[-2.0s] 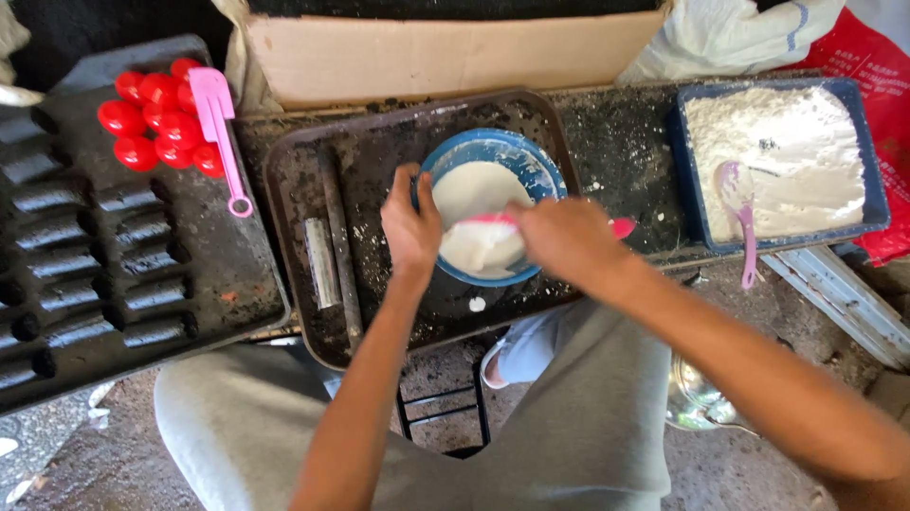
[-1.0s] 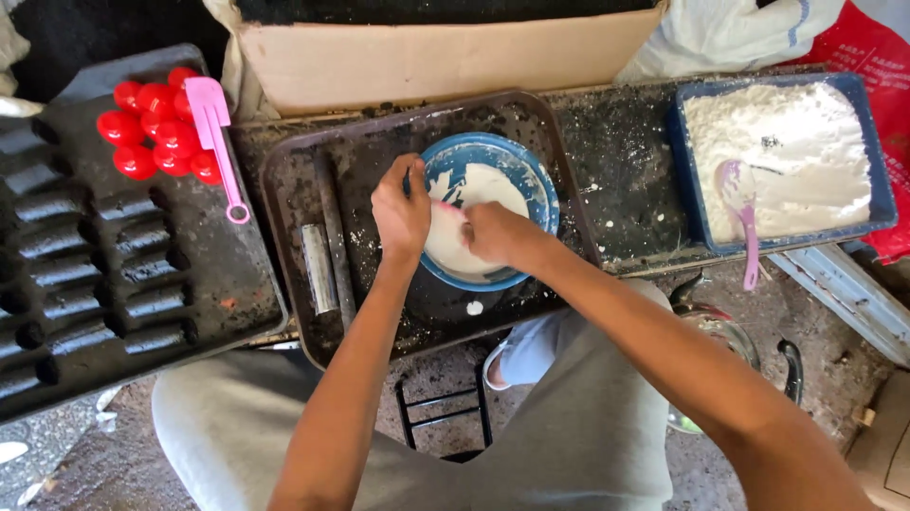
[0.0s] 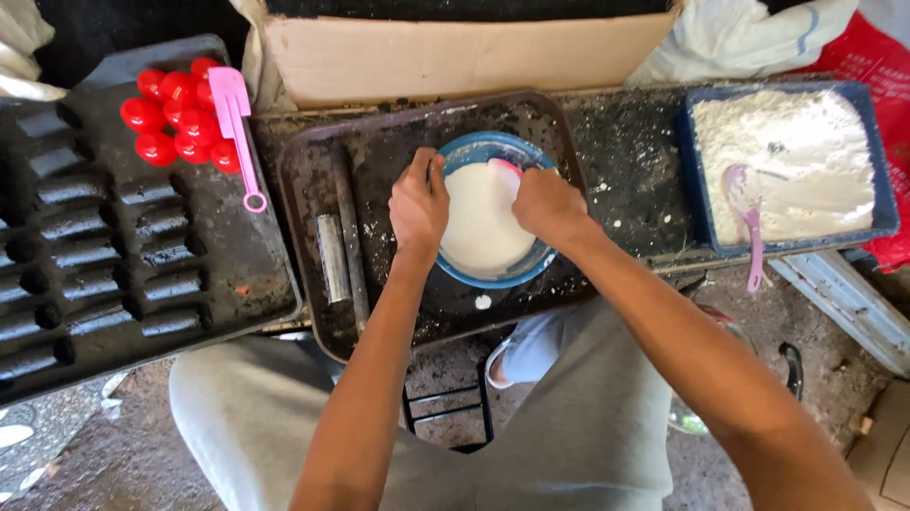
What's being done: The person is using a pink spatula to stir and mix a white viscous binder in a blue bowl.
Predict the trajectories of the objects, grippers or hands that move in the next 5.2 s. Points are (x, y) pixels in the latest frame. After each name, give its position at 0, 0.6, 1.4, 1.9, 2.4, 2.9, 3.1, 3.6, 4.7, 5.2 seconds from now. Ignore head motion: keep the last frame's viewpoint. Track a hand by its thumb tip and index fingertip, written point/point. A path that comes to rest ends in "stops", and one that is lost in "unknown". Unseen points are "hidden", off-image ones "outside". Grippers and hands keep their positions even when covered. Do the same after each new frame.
round blue mixing bowl: (493, 210) (498, 211) (481, 196) (474, 210) (467, 211) (476, 206) (474, 208) (474, 212) (485, 209) (517, 207)
bright pink spoon-shaped spatula: (512, 172) (488, 242) (471, 149) (502, 190) (480, 235) (472, 236) (502, 205) (540, 158) (510, 198) (536, 191)
left hand: (439, 161)/(438, 156) (438, 161)/(436, 154) (434, 145)/(418, 165) (404, 172)/(397, 190) (393, 175)/(395, 195) (402, 181)/(405, 201) (401, 183)/(406, 202) (400, 186)/(405, 205) (413, 194)/(414, 204) (453, 189)/(444, 206)
right hand: (526, 200)/(535, 200) (502, 255)/(511, 258) (508, 152)/(495, 136) (524, 191)/(525, 199) (482, 254)/(497, 262) (462, 243)/(470, 249) (494, 215)/(504, 229) (558, 173)/(554, 182) (551, 206)/(558, 179) (765, 233)/(791, 229)

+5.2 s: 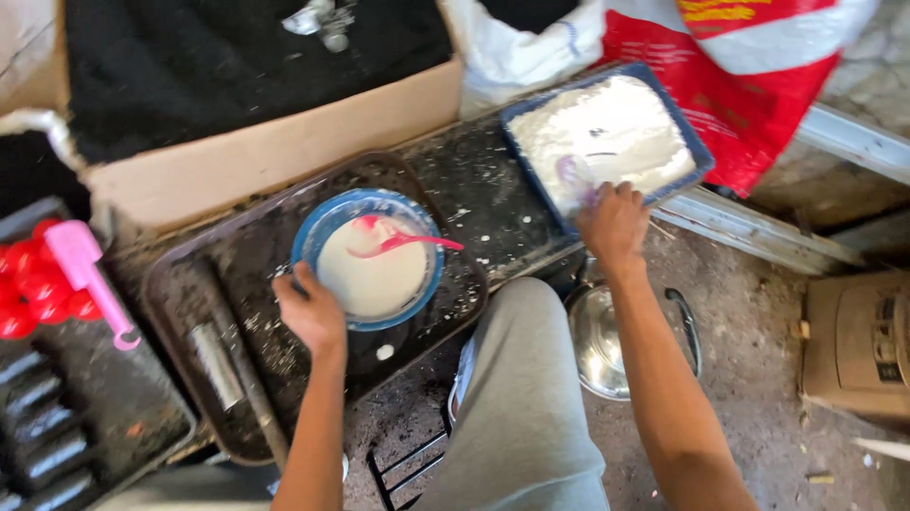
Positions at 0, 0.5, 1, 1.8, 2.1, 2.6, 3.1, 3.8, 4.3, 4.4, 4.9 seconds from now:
round blue mixing bowl: (368, 260) (371, 257) (390, 241) (450, 212) (460, 210) (434, 220) (369, 257) (356, 269) stops
light purple plastic scoop: (586, 189) (599, 175) (575, 160) (575, 169) (584, 164) (508, 200) (411, 250) (397, 268) (429, 254) (456, 238) (599, 190)
left hand: (298, 265)/(299, 282) (308, 265)/(312, 282) (326, 243)/(330, 264) (384, 211)/(393, 236) (395, 209)/(406, 232) (367, 220)/(374, 243) (298, 266)/(310, 286) (277, 281)/(295, 301) (279, 279)/(296, 297) (279, 276)/(295, 287) (287, 277)/(303, 290)
right hand: (586, 210)/(602, 200) (604, 197)/(611, 194) (588, 173)/(590, 175) (590, 178)/(580, 185) (600, 173)/(589, 184) (541, 210)/(529, 227) (438, 252)/(434, 259) (407, 275)/(416, 285) (445, 256)/(443, 278) (478, 248)/(469, 260) (608, 186)/(607, 190)

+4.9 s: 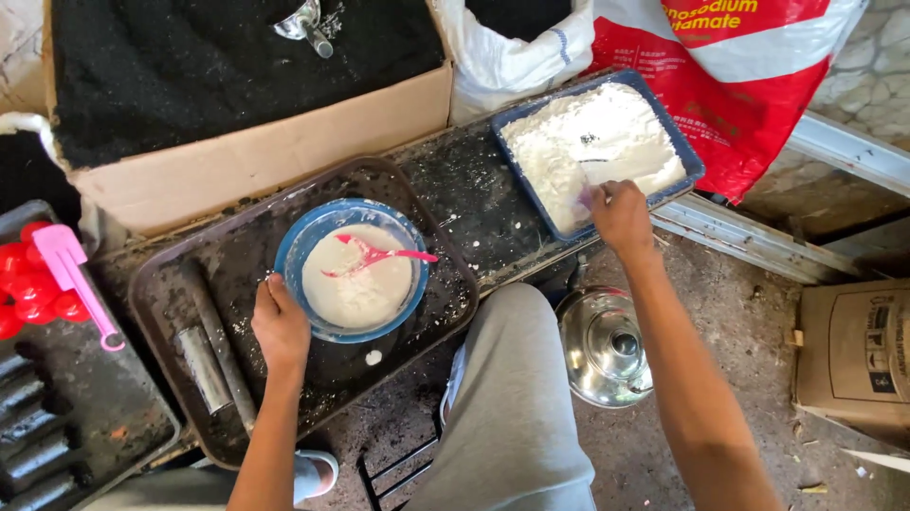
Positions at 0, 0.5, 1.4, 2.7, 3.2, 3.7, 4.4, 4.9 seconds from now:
round blue mixing bowl: (353, 271) (336, 278) (331, 295) (328, 297) (326, 294) stops
bright pink spoon-shaped spatula: (375, 255) (361, 267) (373, 283) (371, 283) (375, 250) (341, 278) (362, 306) (357, 248)
left hand: (276, 279)/(292, 293) (254, 265)/(259, 283) (261, 262)/(262, 265) (261, 263)/(263, 275) (263, 261)/(266, 266) (259, 260)/(266, 264) (260, 262)/(263, 264) (255, 261)/(266, 273)
right hand: (599, 192)/(598, 196) (369, 293)/(366, 264) (389, 300)/(378, 301) (370, 299)/(368, 291) (387, 263)/(395, 265) (334, 282)/(341, 277) (371, 308)/(359, 310) (365, 254)/(360, 250)

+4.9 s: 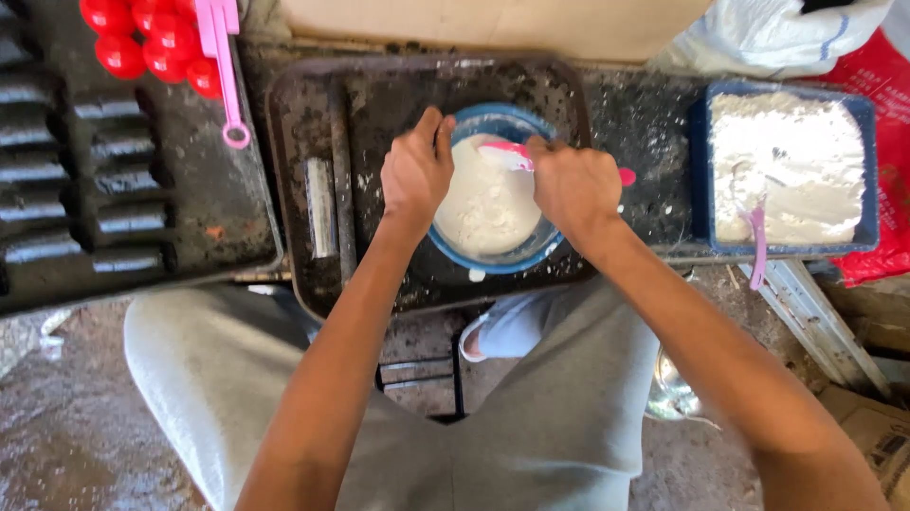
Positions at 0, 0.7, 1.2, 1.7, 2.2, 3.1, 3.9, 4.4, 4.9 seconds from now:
bright pink spoon-shaped spatula: (520, 155) (527, 242) (505, 170) (544, 169) (514, 220) (530, 152) (518, 211) (508, 230) (514, 161)
right hand: (551, 169)/(544, 161) (571, 257)/(548, 246) (536, 184)/(523, 172) (568, 186)/(569, 179) (535, 243)/(524, 227) (554, 171)/(554, 170) (558, 211)/(530, 209) (542, 245)/(526, 237) (535, 183)/(541, 192)

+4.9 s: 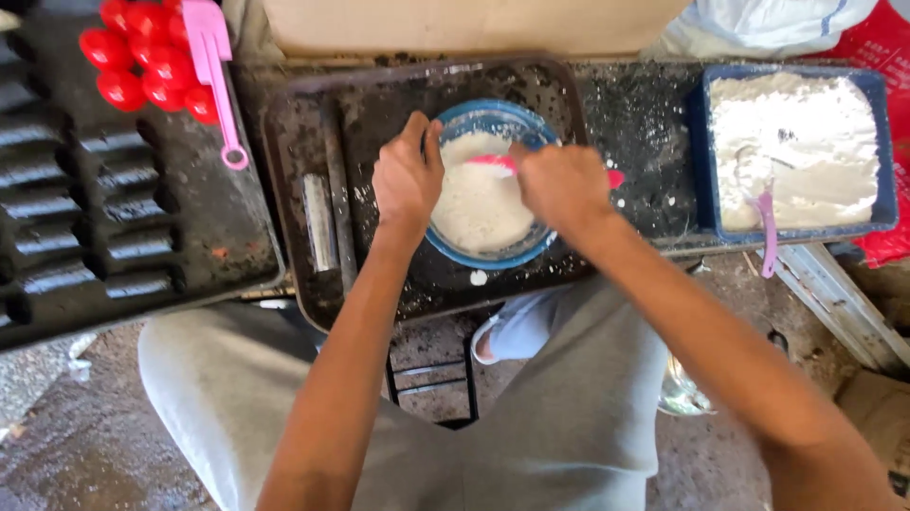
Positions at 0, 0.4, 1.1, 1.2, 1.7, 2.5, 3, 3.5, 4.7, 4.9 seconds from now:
round blue mixing bowl: (489, 185) (492, 190) (491, 207) (492, 207) (490, 211) (479, 191) (478, 183) (476, 184) (485, 174) (488, 173)
bright pink spoon-shaped spatula: (505, 163) (520, 159) (512, 226) (511, 226) (503, 245) (492, 188) (511, 183) (514, 194) (490, 183) (504, 171)
left hand: (440, 127)/(433, 136) (437, 130)/(434, 145) (435, 133)/(429, 144) (435, 134)/(429, 147) (438, 135)/(432, 145) (462, 121)/(450, 108) (436, 122)/(432, 125) (425, 124)/(422, 130) stops
right hand: (527, 184)/(534, 193) (550, 176)/(551, 181) (497, 240)/(510, 233) (509, 241)/(517, 246) (502, 255)/(508, 264) (520, 196)/(468, 187) (580, 181)/(546, 192) (558, 203)/(528, 216) (505, 186)/(491, 187) (514, 169)/(508, 173)

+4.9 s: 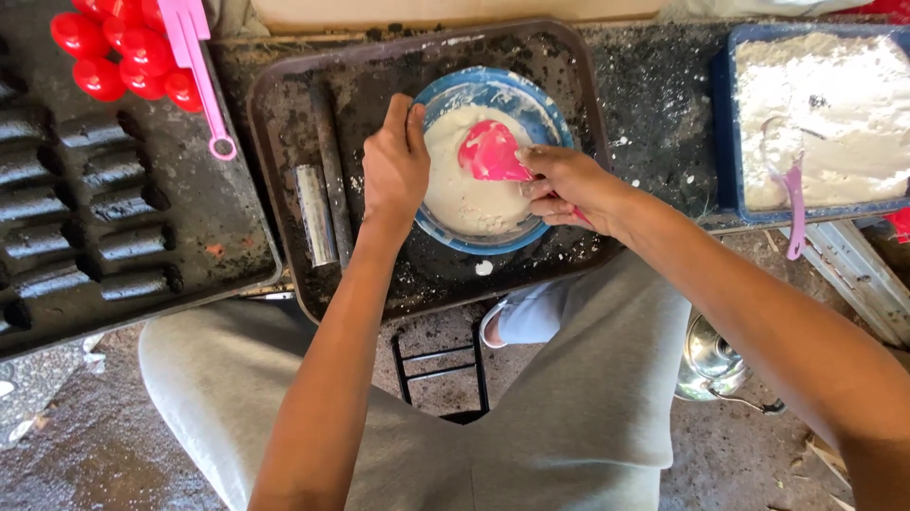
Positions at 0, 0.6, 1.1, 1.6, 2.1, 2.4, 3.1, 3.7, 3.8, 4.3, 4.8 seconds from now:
round blue mixing bowl: (489, 162) (477, 156) (477, 152) (477, 151) (483, 152) (486, 152) (479, 153) (479, 156) (480, 157) (480, 155) (486, 141)
bright pink spoon-shaped spatula: (506, 160) (525, 142) (483, 93) (521, 140) (507, 178) (496, 182) (505, 101) (527, 170) (522, 180) (493, 210) (499, 183)
left hand: (417, 112)/(419, 123) (396, 155)/(394, 158) (404, 105)/(400, 121) (400, 112)/(396, 121) (403, 107)/(399, 122) (405, 110)/(404, 122) (401, 111)/(398, 133) (404, 112)/(400, 124) stops
right hand: (517, 157)/(510, 162) (560, 160)/(546, 129) (528, 97)/(514, 65) (543, 162)/(555, 165) (519, 198)/(532, 202) (510, 198)/(522, 207) (552, 113)/(555, 132) (553, 176)/(572, 180) (540, 185)/(564, 199) (488, 215)/(500, 224) (502, 189)/(510, 203)

